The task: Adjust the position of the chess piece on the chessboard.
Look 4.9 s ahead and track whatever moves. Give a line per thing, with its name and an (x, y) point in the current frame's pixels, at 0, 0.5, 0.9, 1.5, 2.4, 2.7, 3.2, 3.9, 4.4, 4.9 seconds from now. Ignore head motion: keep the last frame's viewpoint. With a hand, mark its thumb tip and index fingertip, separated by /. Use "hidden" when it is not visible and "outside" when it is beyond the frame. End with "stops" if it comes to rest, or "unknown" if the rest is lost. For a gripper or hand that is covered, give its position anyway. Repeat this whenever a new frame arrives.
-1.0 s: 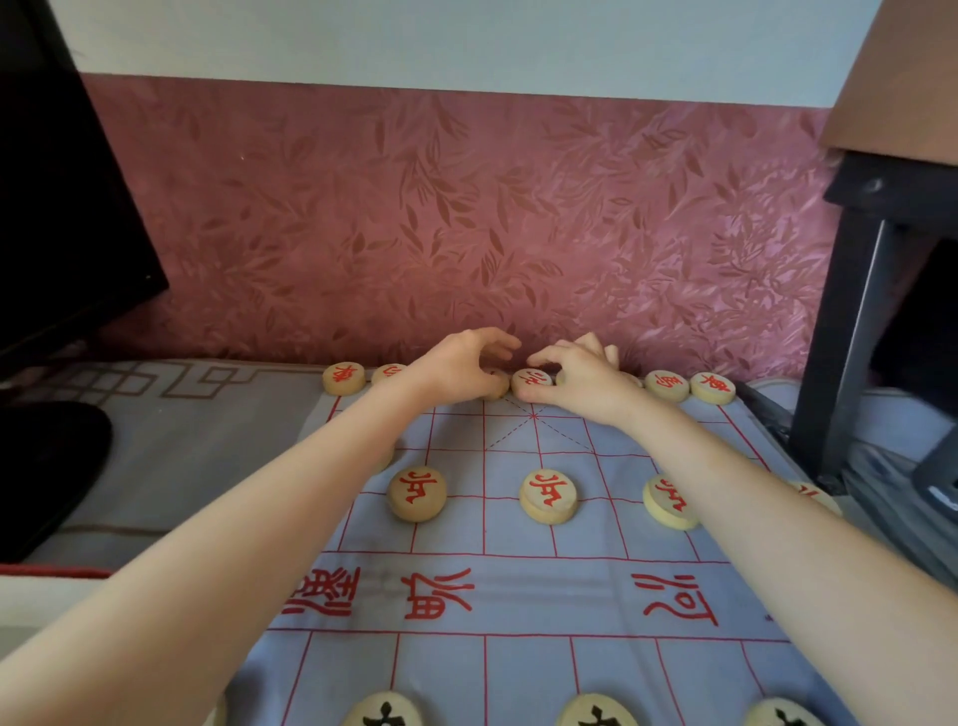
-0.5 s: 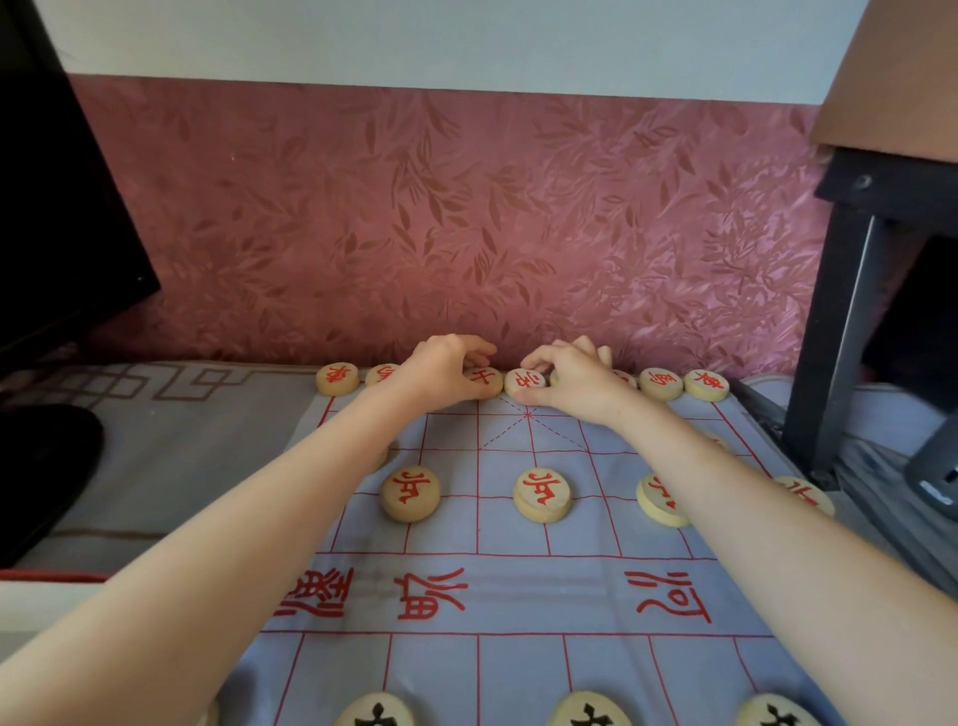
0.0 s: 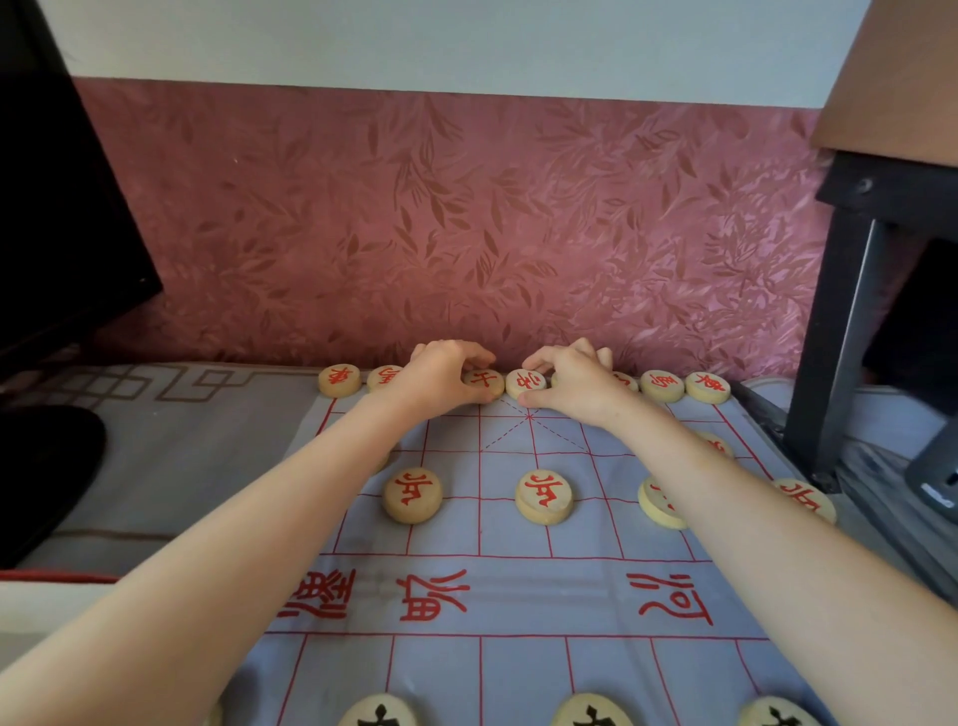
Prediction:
left hand: (495, 392)/(495, 355) (496, 391)/(498, 356) (494, 391)/(498, 358) (495, 391)/(499, 361) (587, 388)/(581, 359) (590, 390)/(586, 355) (591, 392)/(577, 349) (586, 401)/(581, 357) (589, 397)/(582, 356) (595, 397)/(589, 355)
right hand: (509, 397)/(517, 366) (508, 398)/(519, 368) (507, 399)/(520, 369) (506, 396)/(522, 369) (614, 385)/(609, 358) (601, 387)/(609, 370) (610, 398)/(597, 359) (608, 392)/(606, 361) (603, 394)/(609, 368) (633, 370)/(634, 347)

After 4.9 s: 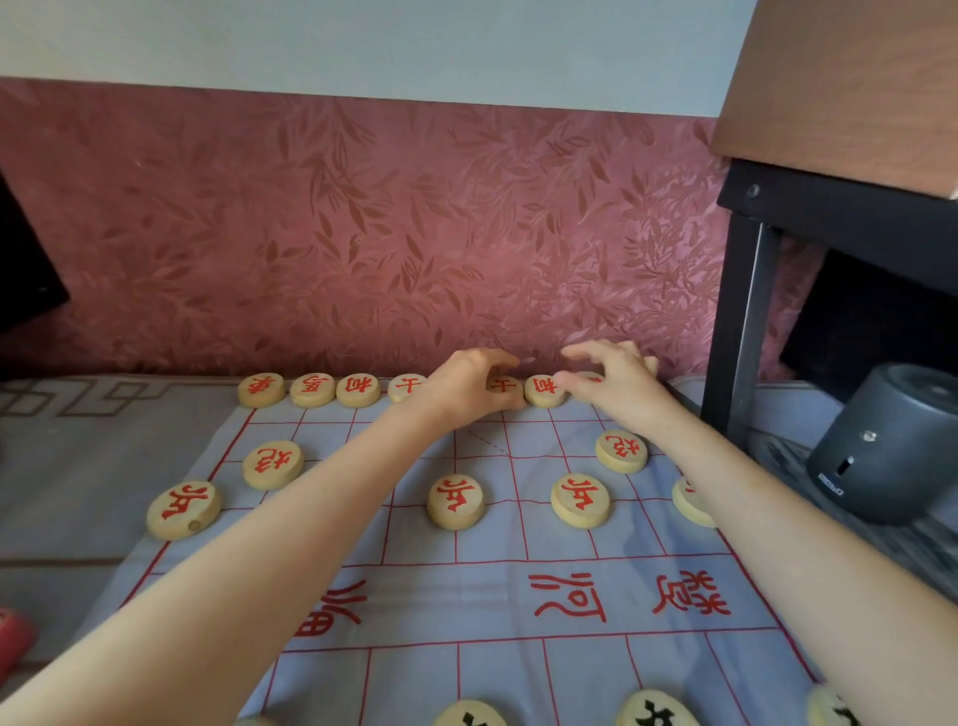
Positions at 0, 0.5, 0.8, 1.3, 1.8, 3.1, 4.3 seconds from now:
round wooden red horse piece (马): (590, 385) (589, 385) (591, 386) (595, 391) (592, 390) (589, 388) (546, 387)
round wooden red chariot piece (车): (634, 385) (632, 385) (630, 386) (632, 386) (629, 385) (628, 387) (587, 386)
left hand: (520, 399)/(518, 358) (600, 389)/(580, 362) (615, 388)/(577, 361) (598, 390)/(606, 348) (610, 394)/(594, 356) (602, 396)/(583, 359) (538, 391)/(551, 387)
right hand: (557, 372)/(561, 349) (642, 389)/(625, 359) (632, 389)/(626, 364) (631, 390)/(628, 361) (631, 391)/(635, 356) (621, 391)/(644, 359) (592, 403)/(571, 382)

